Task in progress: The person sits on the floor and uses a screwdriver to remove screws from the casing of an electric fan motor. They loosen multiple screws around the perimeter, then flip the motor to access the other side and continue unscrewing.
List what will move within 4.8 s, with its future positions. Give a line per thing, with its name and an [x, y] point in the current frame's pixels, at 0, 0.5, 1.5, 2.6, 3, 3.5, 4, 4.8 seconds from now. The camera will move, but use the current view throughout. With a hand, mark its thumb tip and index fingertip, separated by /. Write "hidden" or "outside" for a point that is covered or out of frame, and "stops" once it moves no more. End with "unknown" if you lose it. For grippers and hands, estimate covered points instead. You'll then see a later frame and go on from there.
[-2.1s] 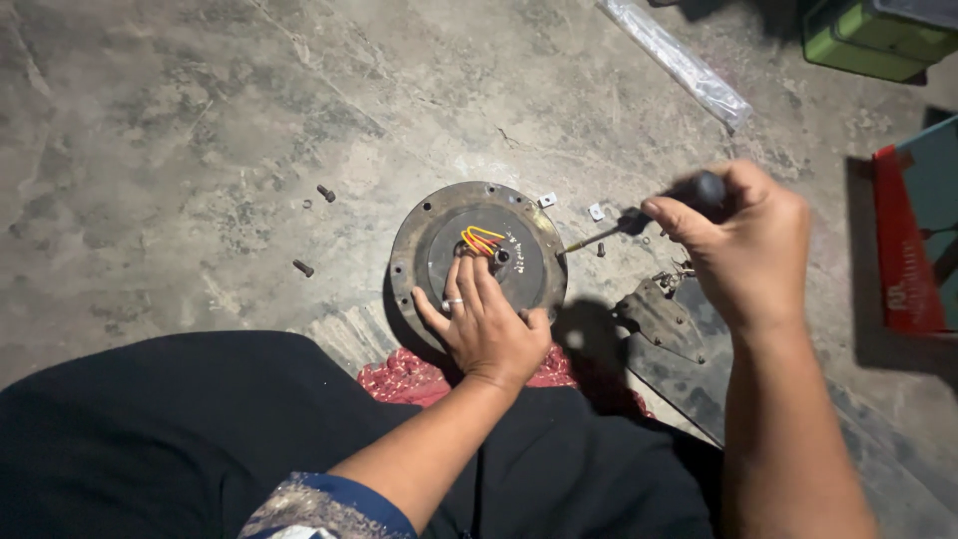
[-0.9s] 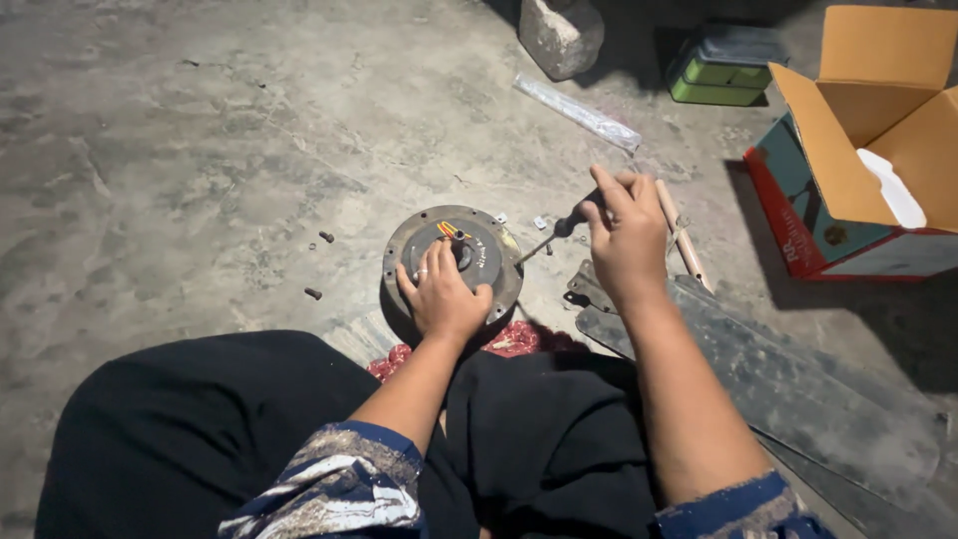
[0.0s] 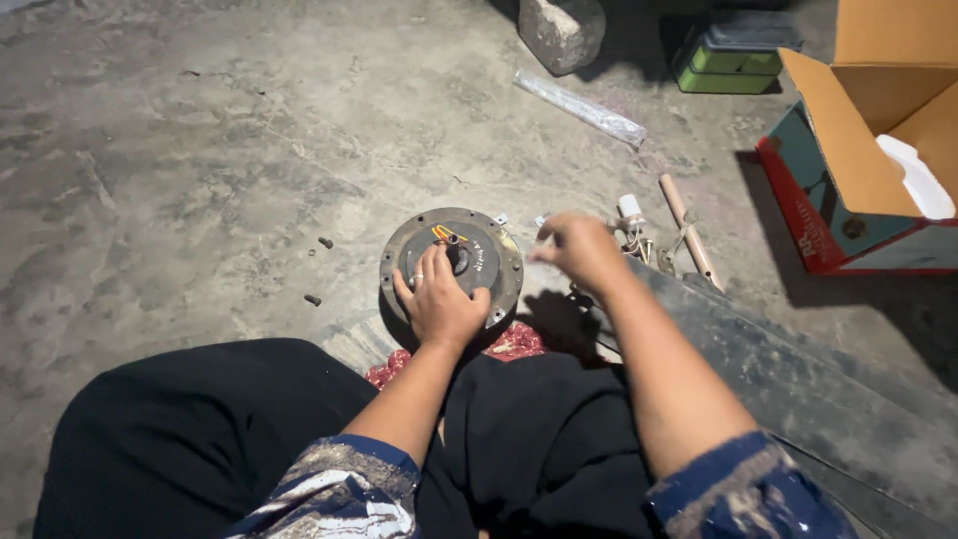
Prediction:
black-handled screwdriver with yellow band: [548, 243] hidden hidden hidden [634, 308] hidden hidden hidden
short dark casing screw: hidden hidden hidden hidden hidden [541, 248] [501, 268] hidden
left hand: [478, 289]/[440, 244] [477, 288]/[439, 246] [477, 289]/[437, 246] [479, 288]/[437, 245] [479, 289]/[438, 247] [478, 289]/[437, 247] [505, 281]/[488, 243] [334, 271]/[325, 268]
right hand: [529, 260]/[544, 238] [514, 269]/[522, 257] [526, 276]/[514, 259] [518, 272]/[514, 263] [515, 268]/[522, 261] [551, 254]/[548, 244] [516, 270]/[511, 256] [527, 278]/[520, 262]

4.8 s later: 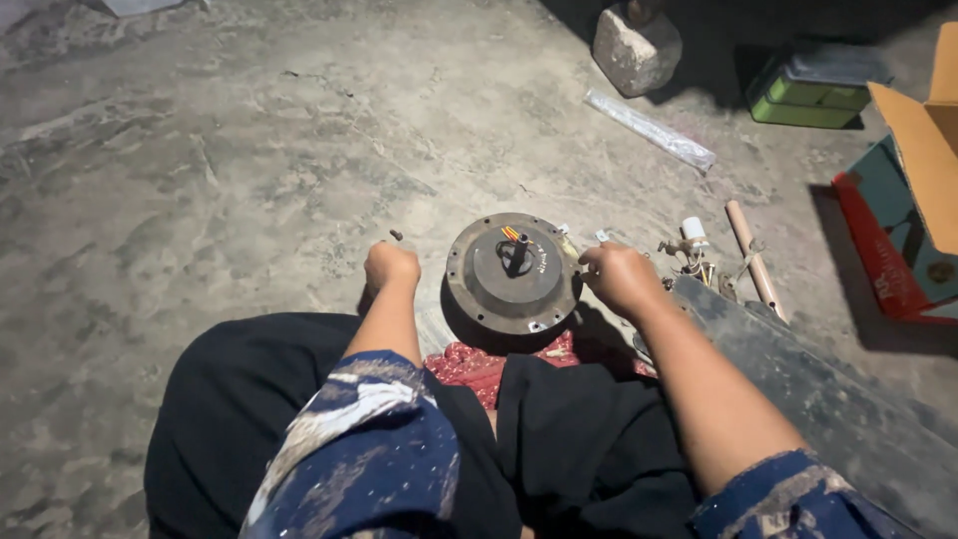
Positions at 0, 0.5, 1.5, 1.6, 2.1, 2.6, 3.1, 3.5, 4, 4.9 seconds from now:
round dark fan motor with wires: [513, 274] [513, 274] [515, 263] [517, 259] [547, 266] [579, 257] [536, 246] [543, 257] [554, 260] [555, 254]
black-handled screwdriver with yellow band: hidden hidden [632, 328] [634, 326] [633, 320] [670, 303] [615, 289] [622, 270] [690, 230] [694, 224]
left hand: [403, 254]/[395, 251] [381, 240]/[384, 241] [526, 202]/[526, 229] [524, 201]/[524, 229] [502, 200]/[507, 227] [506, 205]/[507, 234] [454, 218]/[463, 235] [458, 214]/[468, 233] [481, 204]/[486, 225] [481, 204]/[486, 221]
right hand: [589, 278]/[583, 261] [576, 266]/[585, 247] [585, 280]/[589, 272] [589, 277]/[592, 268] [602, 241]/[588, 246] [635, 243]/[625, 223] [579, 231]/[570, 210] [626, 195]/[617, 184] [846, 188]/[785, 189] [845, 174]/[800, 185]

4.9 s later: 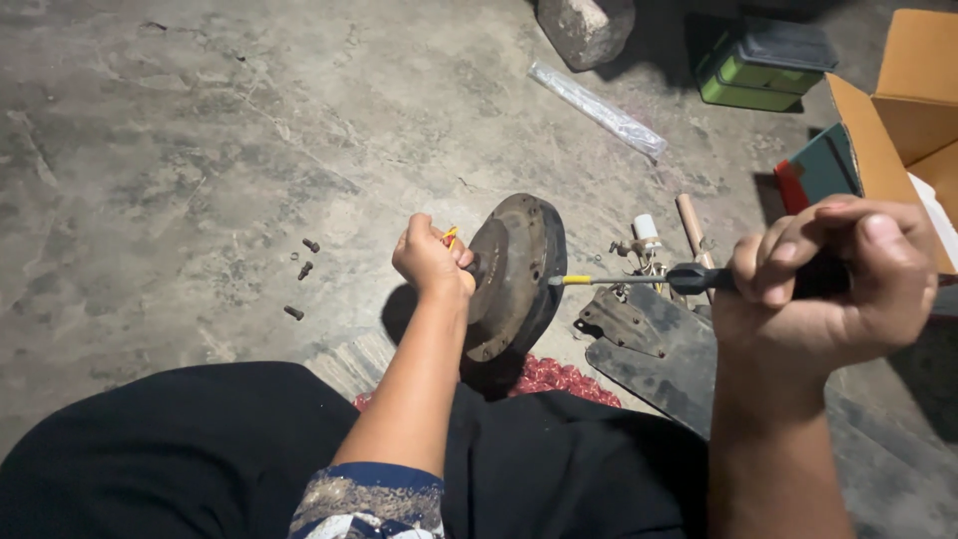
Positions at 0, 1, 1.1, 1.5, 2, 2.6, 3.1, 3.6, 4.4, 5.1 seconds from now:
round dark fan motor with wires: [513, 281] [505, 271] [498, 266] [498, 249] [537, 268] [548, 269] [555, 276] [547, 281] [531, 273] [524, 264]
black-handled screwdriver with yellow band: [692, 279] [633, 297] [614, 281] [587, 191] [686, 221] [768, 245] [736, 243] [714, 256] [731, 257] [712, 254]
left hand: [424, 216]/[431, 237] [415, 217]/[419, 237] [409, 217]/[412, 239] [411, 210]/[411, 228] [461, 198]/[470, 209] [494, 204]/[495, 223] [507, 205]/[504, 226] [504, 207]/[501, 225] [516, 207]/[510, 232] [473, 195]/[474, 207]
right hand: [887, 241]/[827, 246] [775, 282]/[726, 272] [729, 277]/[687, 270] [672, 104]/[631, 125] [442, 140]/[432, 135] [931, 176]/[893, 184] [850, 176]/[824, 174] [819, 204]/[785, 201] [845, 212]/[811, 222] [821, 206]/[793, 219]

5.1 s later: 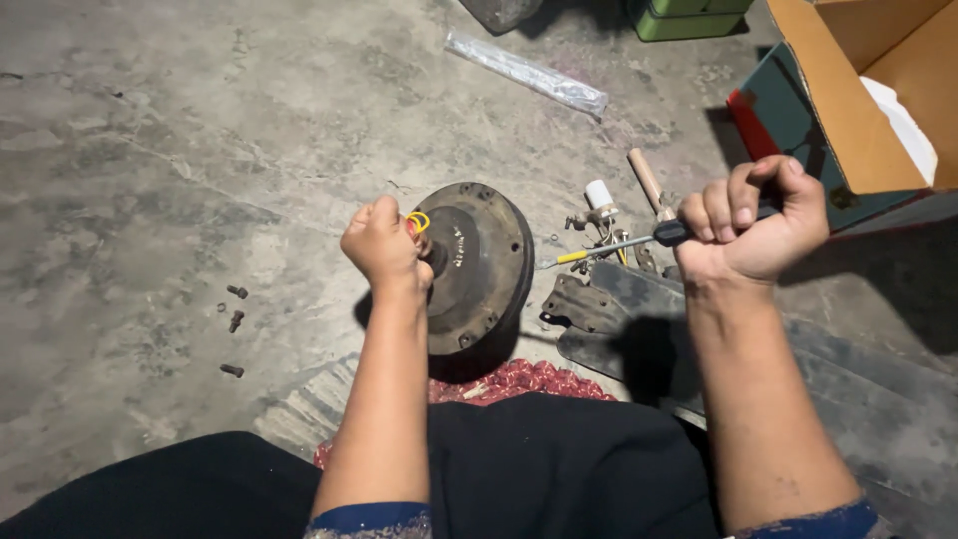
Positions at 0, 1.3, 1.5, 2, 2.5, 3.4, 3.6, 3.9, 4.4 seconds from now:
black-handled screwdriver with yellow band: [672, 234] [659, 228] [658, 226] [656, 224] [633, 231] [608, 215] [602, 216] [595, 218] [617, 260]
left hand: [391, 204]/[393, 220] [391, 202]/[391, 223] [392, 202]/[392, 222] [392, 204]/[392, 222] [394, 200]/[394, 226] [411, 196]/[407, 225] [413, 199]/[407, 225] [412, 197]/[406, 226] [416, 213]/[430, 243]
right hand: [793, 159]/[761, 181] [771, 161]/[743, 175] [771, 159]/[746, 174] [769, 158]/[743, 172] [735, 161]/[705, 175] [691, 124]/[661, 146] [680, 122]/[649, 154] [665, 121]/[637, 159] [711, 187]/[680, 208]

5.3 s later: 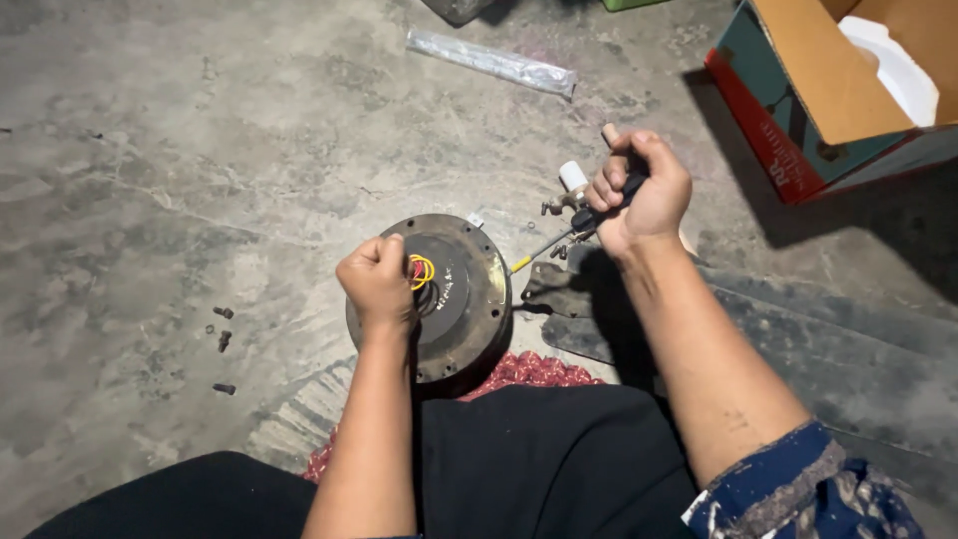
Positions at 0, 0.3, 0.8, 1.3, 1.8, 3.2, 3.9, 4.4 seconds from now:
round dark fan motor with wires: [434, 299] [439, 303] [430, 313] [431, 315] [436, 312] [360, 319] [412, 295] [459, 244]
black-handled screwdriver with yellow band: [585, 220] [569, 223] [580, 239] [580, 223] [573, 226] hidden [499, 260] [617, 235]
left hand: [394, 237]/[396, 271] [392, 240]/[390, 276] [367, 258]/[376, 288] [400, 264]/[399, 299] [407, 258]/[400, 292] [309, 315]/[314, 331] [322, 299]/[325, 311] [384, 202]/[383, 217]
right hand: [644, 135]/[626, 150] [612, 133]/[598, 148] [638, 149]/[626, 168] [631, 141]/[623, 159] [611, 137]/[603, 154] [412, 393]/[377, 318] [476, 256]/[466, 229] [665, 191]/[655, 209]

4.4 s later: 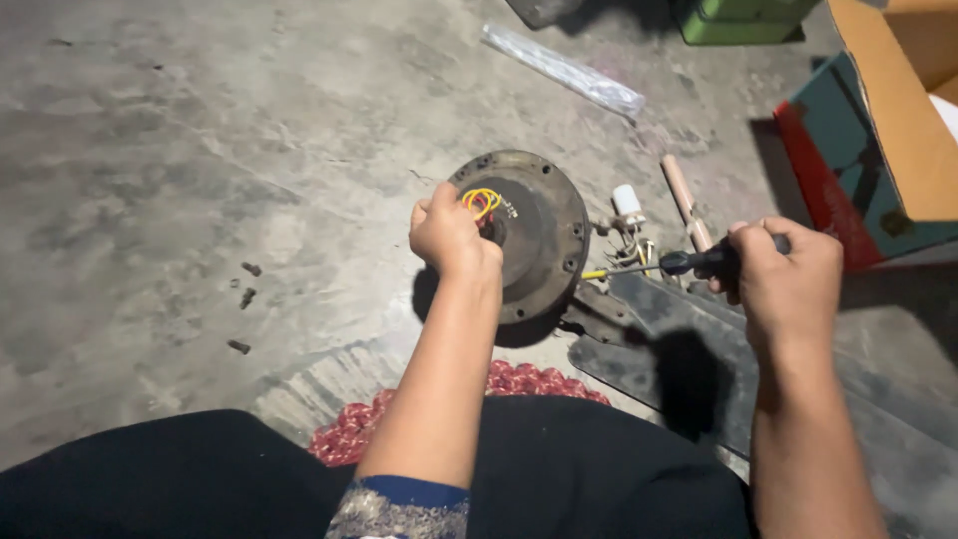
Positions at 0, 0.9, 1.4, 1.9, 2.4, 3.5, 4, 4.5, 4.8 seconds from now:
round dark fan motor with wires: [512, 243] [497, 237] [496, 237] [500, 232] [507, 231] [428, 319] stops
black-handled screwdriver with yellow band: [678, 264] [688, 283] [685, 291] [654, 313] [669, 282] [642, 296] [635, 329] [622, 363] [614, 355]
left hand: [446, 187]/[443, 201] [463, 174]/[451, 189] [459, 176]/[447, 193] [451, 176]/[444, 175] [482, 221]/[474, 187] [439, 263]/[423, 280] [445, 294]/[433, 287] [435, 300]/[423, 286] [418, 289]/[403, 283]
right hand: [740, 227]/[724, 244] [753, 272]/[734, 278] [746, 281]/[727, 284] [685, 318]/[668, 320] [671, 312]/[680, 287] [657, 317]/[649, 286] [646, 357]/[642, 315] [619, 395]/[614, 362] [647, 366]/[634, 341]

